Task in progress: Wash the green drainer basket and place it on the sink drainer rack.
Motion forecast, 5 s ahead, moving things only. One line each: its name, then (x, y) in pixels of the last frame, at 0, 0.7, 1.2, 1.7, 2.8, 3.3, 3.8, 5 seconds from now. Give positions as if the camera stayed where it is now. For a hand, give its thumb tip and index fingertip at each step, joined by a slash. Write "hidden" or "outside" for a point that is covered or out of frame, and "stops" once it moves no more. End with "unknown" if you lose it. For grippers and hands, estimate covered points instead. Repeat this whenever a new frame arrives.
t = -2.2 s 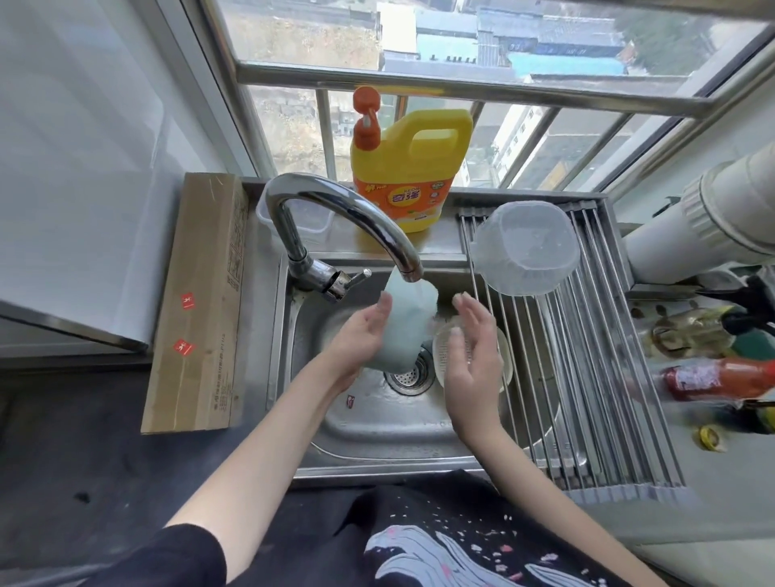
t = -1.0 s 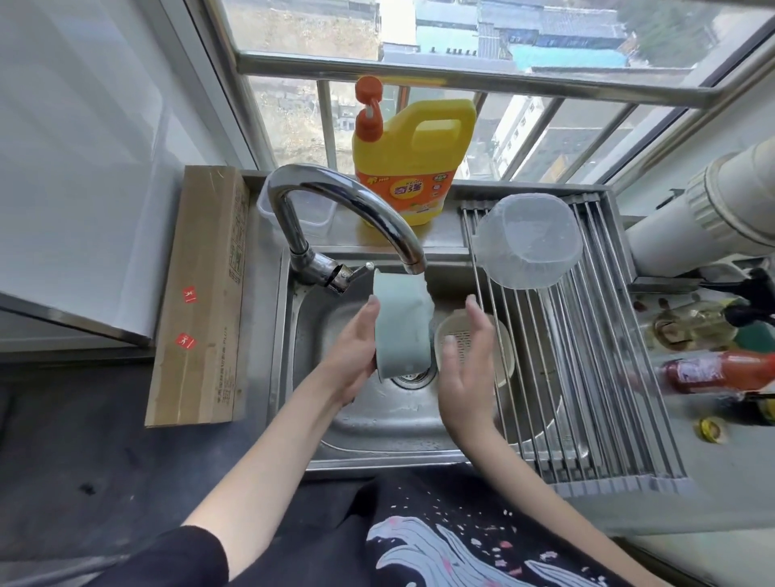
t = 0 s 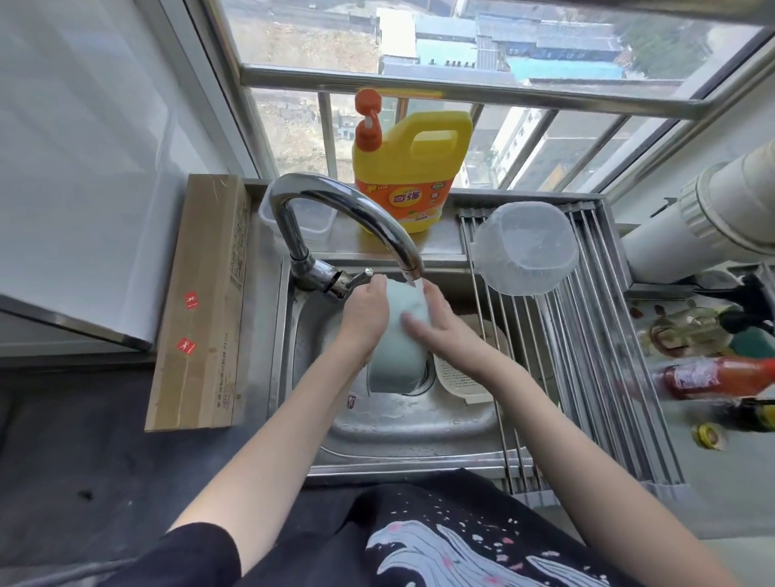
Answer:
green drainer basket: (398, 336) (398, 348) (402, 337) (399, 328) (401, 323) (427, 315) (469, 343) (480, 369)
left hand: (383, 276)/(402, 297) (396, 293)/(396, 316) (373, 281)/(395, 295) (369, 289)/(391, 294) (356, 305)/(373, 304) (387, 294)/(420, 299) (377, 314)/(417, 337) (409, 384)/(433, 324)
right hand: (396, 318)/(401, 287) (439, 299)/(438, 319) (399, 353)/(395, 314) (432, 285)/(422, 278) (440, 334)/(425, 330) (460, 335)/(433, 328) (529, 329)/(515, 341) (519, 401)/(550, 366)

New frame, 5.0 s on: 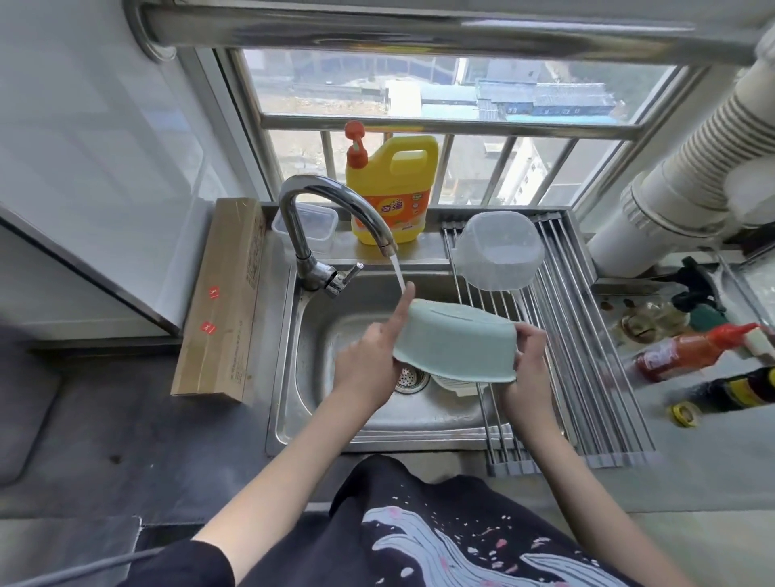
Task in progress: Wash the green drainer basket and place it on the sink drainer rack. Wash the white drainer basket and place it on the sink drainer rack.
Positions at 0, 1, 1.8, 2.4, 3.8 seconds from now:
green drainer basket: (455, 341) (494, 348) (524, 317) (511, 316) (517, 317)
white drainer basket: (458, 382) (458, 382) (458, 382) (458, 382) (424, 345)
left hand: (391, 347)/(403, 284) (378, 368)/(392, 318) (505, 360)/(490, 306) (501, 334)/(479, 298) (325, 402)/(333, 403)
right hand: (485, 358)/(508, 326) (523, 328)/(542, 319) (553, 300)/(564, 295) (540, 303)/(543, 299) (425, 382)/(419, 383)

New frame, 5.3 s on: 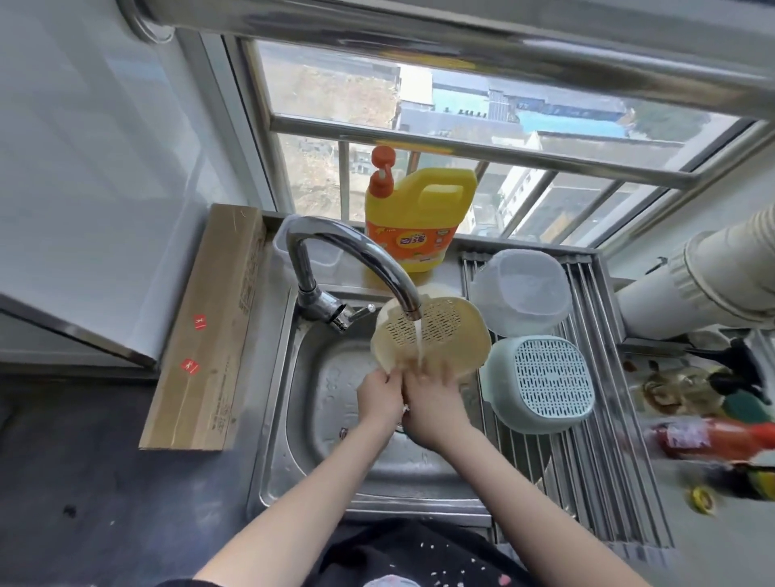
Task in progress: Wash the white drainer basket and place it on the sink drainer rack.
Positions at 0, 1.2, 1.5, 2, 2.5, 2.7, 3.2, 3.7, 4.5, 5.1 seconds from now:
white drainer basket: (431, 338) (425, 345) (419, 346) (423, 349) (428, 352) (408, 353) (399, 356) (404, 379) (362, 366) (400, 366)
left hand: (399, 362)/(407, 382) (375, 362)/(377, 380) (372, 370)/(375, 387) (375, 370)/(376, 384) (377, 366)/(374, 378) (356, 365)/(358, 382) (355, 376)/(359, 389) (354, 397)/(360, 403) (357, 394)/(355, 418) (375, 391)/(363, 409)
right hand: (407, 395)/(407, 347) (428, 411)/(434, 366) (427, 392)/(434, 345) (428, 415)/(432, 364) (383, 423)/(380, 366) (437, 422)/(426, 365) (393, 427)/(378, 399) (409, 427)/(400, 421) (389, 438)/(368, 398) (435, 404)/(408, 365)

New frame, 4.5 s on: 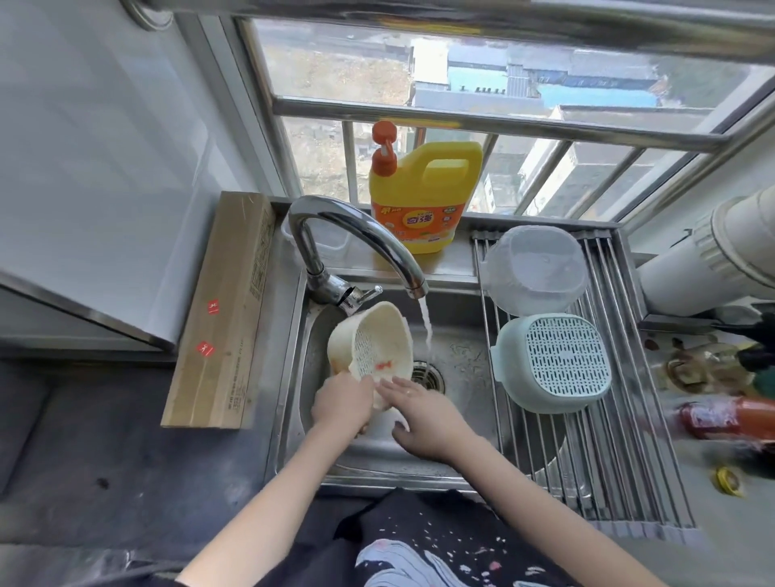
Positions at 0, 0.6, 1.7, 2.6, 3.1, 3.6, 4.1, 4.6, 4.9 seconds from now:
white drainer basket: (372, 347) (410, 347) (400, 352) (408, 339) (424, 325) (413, 331) (413, 329) (444, 328) (418, 330)
left hand: (366, 374)/(365, 398) (383, 371)/(372, 389) (381, 382)/(387, 411) (378, 362)/(383, 376) (391, 349)/(394, 366) (380, 347)/(372, 371) (378, 349)/(379, 370) (408, 364)/(413, 382) (389, 358)/(398, 370)
right hand: (399, 417)/(378, 378) (445, 384)/(418, 346) (450, 347)/(452, 356) (444, 354)/(451, 362) (464, 337)/(467, 347) (442, 376)/(431, 338) (417, 380)/(407, 370) (414, 375)/(416, 331) (439, 399)/(439, 393)

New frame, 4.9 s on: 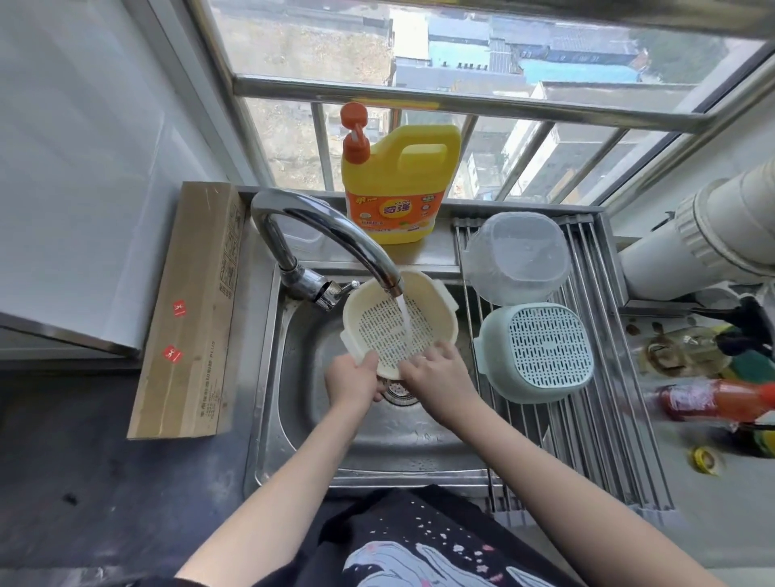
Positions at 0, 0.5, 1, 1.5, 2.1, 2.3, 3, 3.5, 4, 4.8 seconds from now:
white drainer basket: (400, 324) (416, 322) (414, 308) (442, 371) (417, 331) (416, 315) (404, 357) (411, 370) (377, 343) (380, 344)
left hand: (370, 355)/(379, 366) (376, 345)/(367, 368) (375, 333)/(374, 357) (394, 391)/(394, 404) (382, 346)/(370, 374) (381, 332)/(377, 361) (426, 277)/(426, 298) (407, 301)/(408, 334) (377, 303)/(378, 319) (379, 300)/(398, 305)
right hand: (423, 393)/(422, 388) (401, 391)/(379, 352) (431, 350)/(422, 341) (402, 353)/(401, 363) (425, 384)/(424, 378) (393, 373)/(380, 361) (421, 353)/(422, 363) (439, 329)/(429, 349) (405, 306)/(399, 293) (371, 333)/(383, 291)

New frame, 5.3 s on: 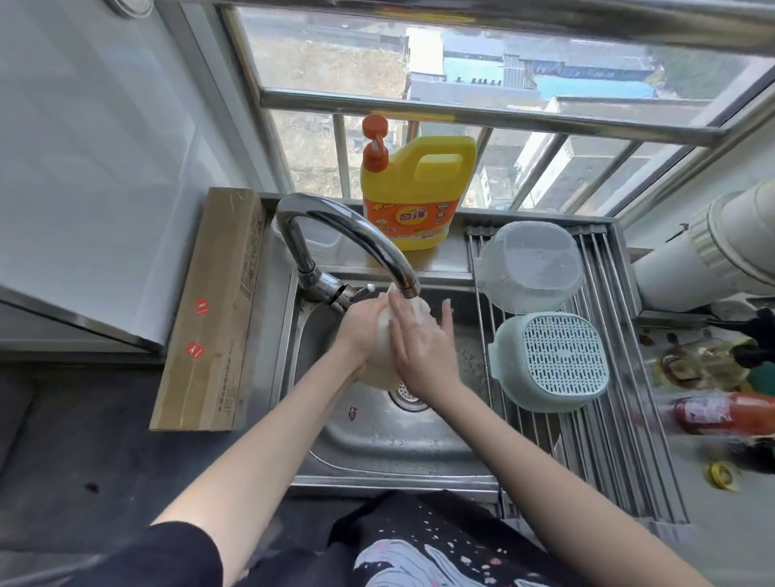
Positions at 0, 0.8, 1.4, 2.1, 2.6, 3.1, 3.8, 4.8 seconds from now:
white drainer basket: (390, 344) (384, 336) (401, 375) (388, 347) (410, 364) (396, 338) (409, 361) (416, 350)
left hand: (388, 295)/(405, 306) (379, 287)/(395, 303) (394, 305)/(410, 326) (376, 286)/(385, 304) (402, 305)/(405, 331) (380, 286)/(389, 316) (402, 308)/(418, 319) (394, 288)/(427, 317)
right hand: (394, 320)/(392, 294) (387, 319)/(389, 299) (407, 325)/(408, 301) (391, 327)/(387, 299) (411, 305)/(418, 307) (381, 345)/(379, 303) (442, 336)/(415, 355) (449, 368)/(433, 367)

